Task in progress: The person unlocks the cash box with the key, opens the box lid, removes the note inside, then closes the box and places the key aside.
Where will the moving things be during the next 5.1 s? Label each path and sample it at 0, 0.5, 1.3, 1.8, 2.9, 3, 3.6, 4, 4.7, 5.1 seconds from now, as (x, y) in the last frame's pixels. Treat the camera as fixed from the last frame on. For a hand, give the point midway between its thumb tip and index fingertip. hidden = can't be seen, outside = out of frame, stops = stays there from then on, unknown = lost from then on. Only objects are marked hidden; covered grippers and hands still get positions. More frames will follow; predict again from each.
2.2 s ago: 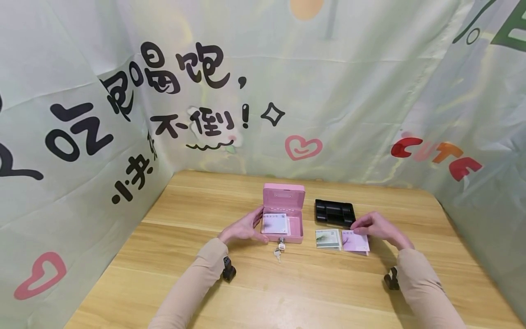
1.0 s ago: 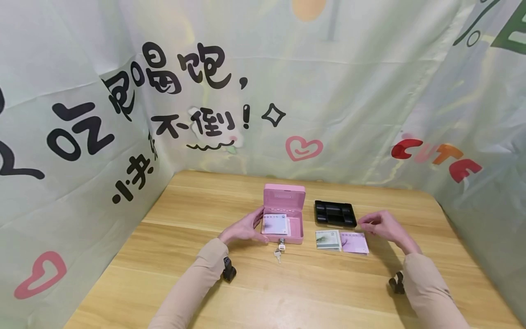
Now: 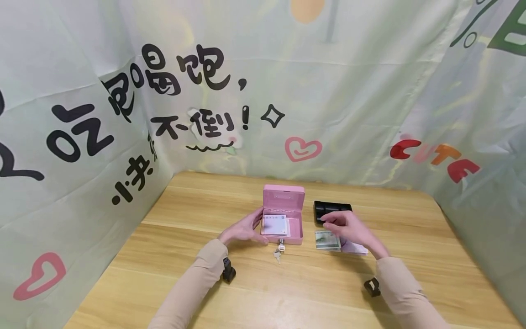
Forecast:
right hand: (328, 224) (309, 223) (293, 221) (290, 219) (285, 219) (285, 218) (283, 216) (279, 217) stops

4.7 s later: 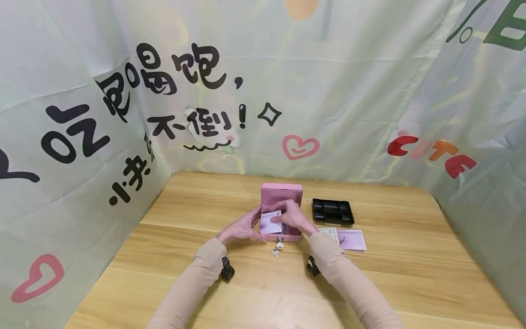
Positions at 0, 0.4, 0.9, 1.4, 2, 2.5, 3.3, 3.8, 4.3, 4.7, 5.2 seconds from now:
blue-white folded banknote: (271, 222) (272, 221) (274, 219) (275, 217) (285, 218) (306, 221) (337, 226) (352, 227) (363, 229) (371, 231) (378, 234)
right hand: (275, 217) (277, 216) (279, 213) (281, 209) (292, 210) (312, 214) (342, 219) (358, 220) (369, 222) (377, 224) (382, 226)

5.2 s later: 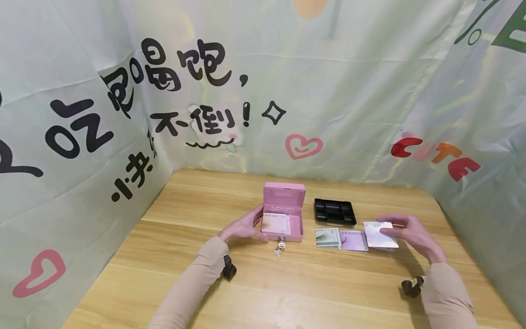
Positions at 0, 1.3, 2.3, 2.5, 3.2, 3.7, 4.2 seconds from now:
right hand: (385, 227) (385, 234) (389, 234) (392, 233) (385, 219) (346, 213) (318, 212)

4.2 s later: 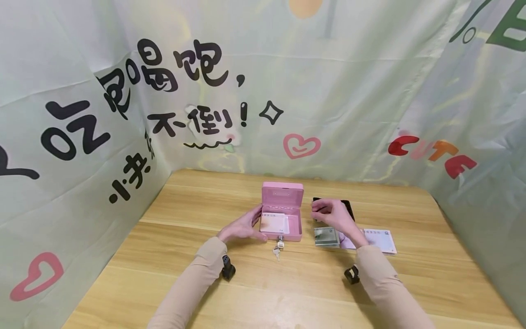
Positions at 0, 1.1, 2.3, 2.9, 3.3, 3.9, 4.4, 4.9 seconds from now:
right hand: (317, 211) (285, 215) (284, 217) (285, 215) stops

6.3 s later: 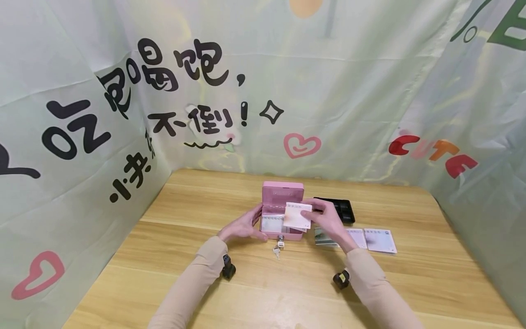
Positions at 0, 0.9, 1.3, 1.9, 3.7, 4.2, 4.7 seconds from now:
orange-pink folded banknote: (298, 216) (335, 225) (352, 227) (380, 229) hidden (410, 242) (412, 244)
right hand: (306, 209) (344, 218) (360, 220) (388, 221) unknown

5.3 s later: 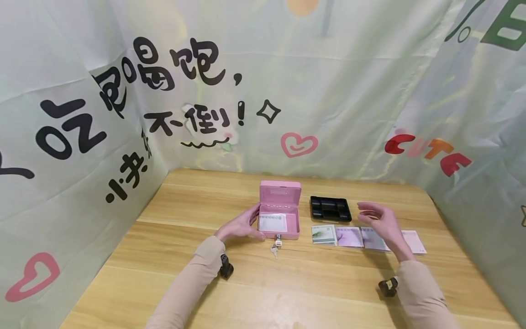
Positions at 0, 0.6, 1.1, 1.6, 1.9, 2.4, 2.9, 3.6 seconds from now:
right hand: (364, 211) (330, 208) (304, 210) (290, 211) (287, 210) (287, 213) (280, 217) (278, 218)

